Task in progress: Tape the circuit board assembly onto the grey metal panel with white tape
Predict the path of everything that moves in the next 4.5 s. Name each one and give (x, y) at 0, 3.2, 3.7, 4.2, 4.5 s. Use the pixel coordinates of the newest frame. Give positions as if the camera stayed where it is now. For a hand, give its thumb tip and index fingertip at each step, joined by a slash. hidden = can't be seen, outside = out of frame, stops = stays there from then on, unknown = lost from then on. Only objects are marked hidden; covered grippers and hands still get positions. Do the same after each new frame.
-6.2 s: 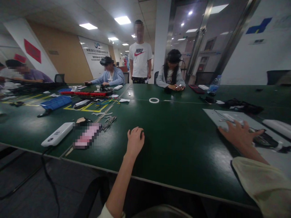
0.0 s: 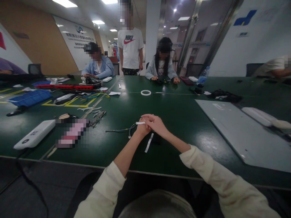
white tape strip: (149, 143) hidden (134, 138) (135, 142) (131, 140)

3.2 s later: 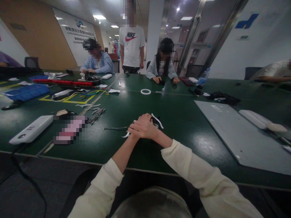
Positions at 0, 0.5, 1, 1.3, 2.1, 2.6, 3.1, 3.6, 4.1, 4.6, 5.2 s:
grey metal panel: (239, 130) (239, 130) (239, 130) (239, 130) (236, 132) (223, 132) (210, 130) (192, 131) (175, 134) (173, 135) (170, 135)
circuit board assembly with black frame and wires: hidden (152, 127) (153, 127) (153, 127) (155, 127) (155, 126) (156, 125) (157, 120) (157, 121) (157, 124) (151, 128)
white tape strip: hidden (143, 122) (143, 122) (141, 123) (140, 122) (140, 120) (139, 119) (135, 116) (137, 117) (137, 119) (118, 122)
white tape strip: hidden (133, 136) (133, 139) (129, 138) (129, 136) (128, 134) (126, 134) (123, 134) (125, 135) (125, 135) (103, 144)

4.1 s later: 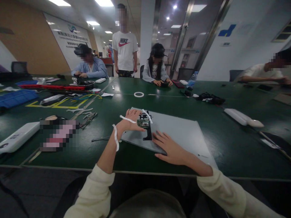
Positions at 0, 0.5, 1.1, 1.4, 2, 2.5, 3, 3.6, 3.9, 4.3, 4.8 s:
grey metal panel: (165, 134) (163, 136) (160, 135) (154, 135) (147, 134) stops
circuit board assembly with black frame and wires: (142, 122) (143, 125) (137, 129) (137, 129) (134, 130) (131, 131) (149, 130) (151, 130) (151, 130) (149, 131) (147, 129)
white tape strip: (128, 119) (128, 122) (110, 125) (101, 127) (107, 127) (113, 127) (130, 123) (126, 129) (125, 129) stops
white tape strip: (116, 137) (116, 138) (93, 149) (89, 155) (93, 153) (95, 151) (118, 144) (111, 152) (108, 153) stops
left hand: (144, 132)/(142, 114) (144, 132)/(142, 114) (124, 117)/(121, 113) (120, 121)/(115, 115) unknown
right hand: (156, 156)/(151, 140) (181, 127)/(178, 124) (196, 123)/(195, 118) unknown

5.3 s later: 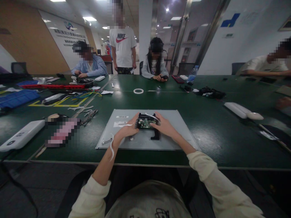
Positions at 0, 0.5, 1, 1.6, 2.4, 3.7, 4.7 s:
white tape strip: (126, 125) (145, 122) stops
white tape strip: (112, 148) (136, 141) (137, 140) (136, 139) (136, 138) (137, 138) (138, 141)
left hand: (138, 130)/(140, 113) (151, 117)/(154, 115) (149, 118)/(150, 112) (150, 119)/(153, 115) (150, 119)/(153, 116) (149, 119)/(152, 116) (150, 119)/(150, 114)
right hand: (152, 124)/(155, 112) (158, 120)/(159, 121) (157, 116)/(157, 114) (155, 118)/(154, 117) (159, 118)/(157, 117) (161, 122)/(160, 118) (154, 121)/(154, 124)

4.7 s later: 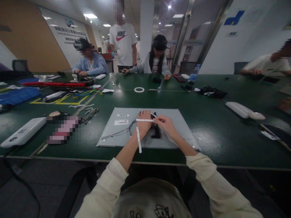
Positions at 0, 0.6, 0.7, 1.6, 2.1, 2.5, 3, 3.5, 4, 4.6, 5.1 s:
white tape strip: (145, 120) (156, 124) (156, 126) (157, 130) (157, 130) (157, 130) (157, 131) (159, 130) (159, 130) (159, 130) hidden
white tape strip: (139, 139) (134, 143) (132, 146) (135, 181) (137, 182) (138, 183) (135, 172) (135, 169) (133, 170) (133, 172) (135, 118)
left hand: (151, 117)/(151, 113) (145, 115)/(150, 109) (144, 115)/(150, 110) (156, 138)/(158, 131) (156, 139)/(157, 131) (156, 139)/(156, 130) (155, 137)/(157, 134) (156, 137)/(156, 133) stops
right hand: (155, 119)/(155, 123) (165, 124)/(165, 128) (164, 125)/(165, 129) (161, 128)/(165, 133) (162, 128)/(163, 129) (163, 128)/(163, 130) (159, 137)/(158, 136) (128, 209)/(118, 207) (133, 205)/(123, 197) (138, 193)/(130, 186) (140, 122)/(135, 123)

